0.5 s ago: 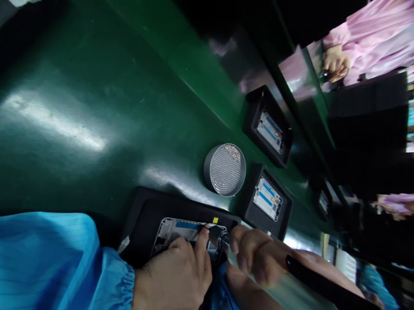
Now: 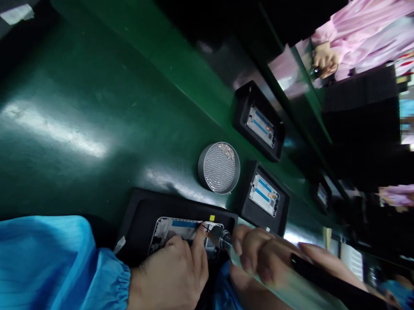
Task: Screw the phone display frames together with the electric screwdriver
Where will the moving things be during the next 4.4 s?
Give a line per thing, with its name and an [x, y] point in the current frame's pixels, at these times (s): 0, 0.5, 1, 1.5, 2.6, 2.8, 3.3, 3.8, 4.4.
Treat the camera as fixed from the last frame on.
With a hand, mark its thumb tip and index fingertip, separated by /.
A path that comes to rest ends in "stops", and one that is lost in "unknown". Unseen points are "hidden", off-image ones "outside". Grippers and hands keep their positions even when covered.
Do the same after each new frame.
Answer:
pale green electric screwdriver: [304, 291] [355, 300] [328, 283] [311, 269] [310, 220] stops
phone display frame with blue strips: [181, 234] [209, 243] [194, 246] [201, 249] [173, 244] [173, 244] [174, 244] stops
left hand: [200, 266]/[202, 245] [191, 234]/[199, 230] [184, 219]/[186, 225] [192, 226]/[197, 228] [146, 264]/[154, 258] [149, 265]/[159, 256] [145, 263]/[156, 258] [144, 264]/[158, 258] [144, 257]/[158, 257]
right hand: [292, 285]/[277, 294] [383, 301]/[378, 266] [320, 278]/[340, 266] [301, 266]/[321, 260] unknown

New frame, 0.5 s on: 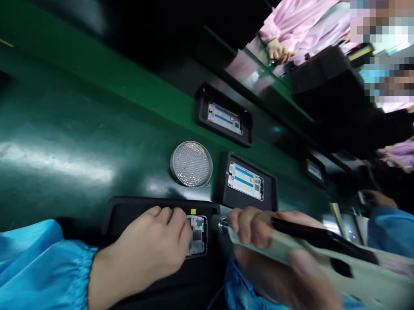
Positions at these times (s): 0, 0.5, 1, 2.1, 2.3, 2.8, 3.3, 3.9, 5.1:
pale green electric screwdriver: [327, 263] [299, 251] [287, 242] [288, 197] stops
phone display frame with blue strips: [191, 237] [178, 242] [182, 241] [156, 245] stops
small thin metal strip: hidden hidden hidden hidden hidden [179, 218] [182, 219] [179, 222] [173, 225]
left hand: [173, 231]/[181, 227] [168, 219]/[171, 225] [174, 224]/[181, 226] [130, 266]/[141, 262] [133, 266]/[145, 258] [129, 265]/[143, 261] [128, 266]/[145, 261] [126, 258]/[144, 259] [139, 262]/[150, 256]
right hand: [301, 244]/[294, 216] [251, 236]/[256, 220] [244, 232]/[251, 221] unknown

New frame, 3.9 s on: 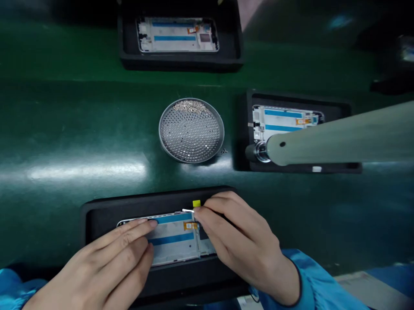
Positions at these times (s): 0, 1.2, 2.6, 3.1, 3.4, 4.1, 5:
pale green electric screwdriver: [353, 138] [353, 138] [353, 138] [353, 138] [353, 138] hidden [357, 103]
phone display frame with blue strips: [168, 239] [171, 242] [174, 233] [171, 230] [163, 239] [156, 241] hidden
left hand: [133, 263]/[158, 258] [146, 267]/[161, 254] [164, 258]/[175, 241] [161, 253]/[171, 240] [147, 293]/[164, 269] [155, 170]/[157, 174] unknown
right hand: [206, 221]/[193, 213] [200, 222]/[189, 217] [201, 212]/[187, 209] [194, 206]/[195, 210] [282, 186]/[325, 177] unknown

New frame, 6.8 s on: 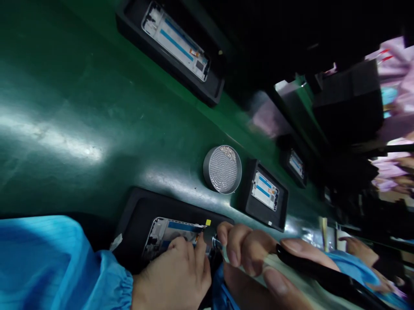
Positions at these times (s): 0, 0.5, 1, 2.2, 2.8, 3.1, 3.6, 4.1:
pale green electric screwdriver: hidden hidden [294, 279] outside outside outside outside outside
phone display frame with blue strips: [177, 239] [178, 239] [178, 239] [203, 286] [212, 305] outside [203, 309] [194, 306]
left hand: [203, 269]/[200, 253] [204, 269]/[202, 252] [202, 271]/[197, 258] [186, 301]/[201, 275] outside/[206, 300] outside outside outside/[211, 307]

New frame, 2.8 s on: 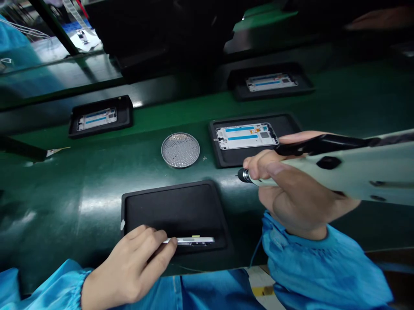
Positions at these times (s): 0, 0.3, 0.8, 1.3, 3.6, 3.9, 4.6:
pale green electric screwdriver: [346, 171] [346, 170] [349, 170] [348, 169] [347, 104] [298, 116] [189, 143]
phone display frame with blue strips: [178, 241] [179, 246] [180, 249] [179, 251] [132, 105] stops
phone display frame with blue strips: [97, 119] [97, 119] [97, 119] [97, 119] [100, 235] [117, 231] [151, 224]
black foam tray: [101, 116] [101, 116] [101, 116] [101, 116] [123, 222] [140, 220] [174, 218]
left hand: [161, 254]/[174, 240] [164, 258]/[177, 245] [163, 258]/[182, 248] [164, 257]/[189, 248] [152, 248]/[152, 239] unknown
right hand: [269, 161]/[289, 146] [267, 162]/[289, 146] [266, 160]/[289, 143] [266, 159]/[288, 144] [292, 110]/[287, 118] [219, 131]/[235, 113] [164, 155]/[164, 142]

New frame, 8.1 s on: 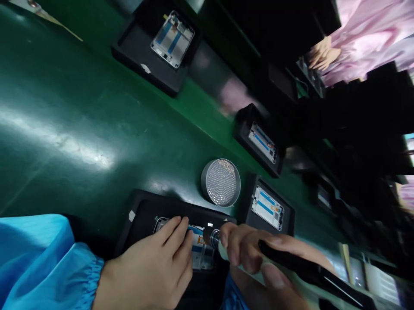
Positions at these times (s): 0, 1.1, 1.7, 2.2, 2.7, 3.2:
pale green electric screwdriver: [310, 284] [270, 269] outside hidden hidden hidden
phone display frame with blue strips: [191, 245] [193, 247] [197, 254] outside outside [211, 303]
left hand: [186, 280]/[192, 252] [190, 276]/[196, 250] [183, 262]/[200, 246] outside/[212, 306] outside/[214, 309] outside/[215, 304]
right hand: [266, 270]/[269, 250] [260, 268]/[261, 254] outside unknown

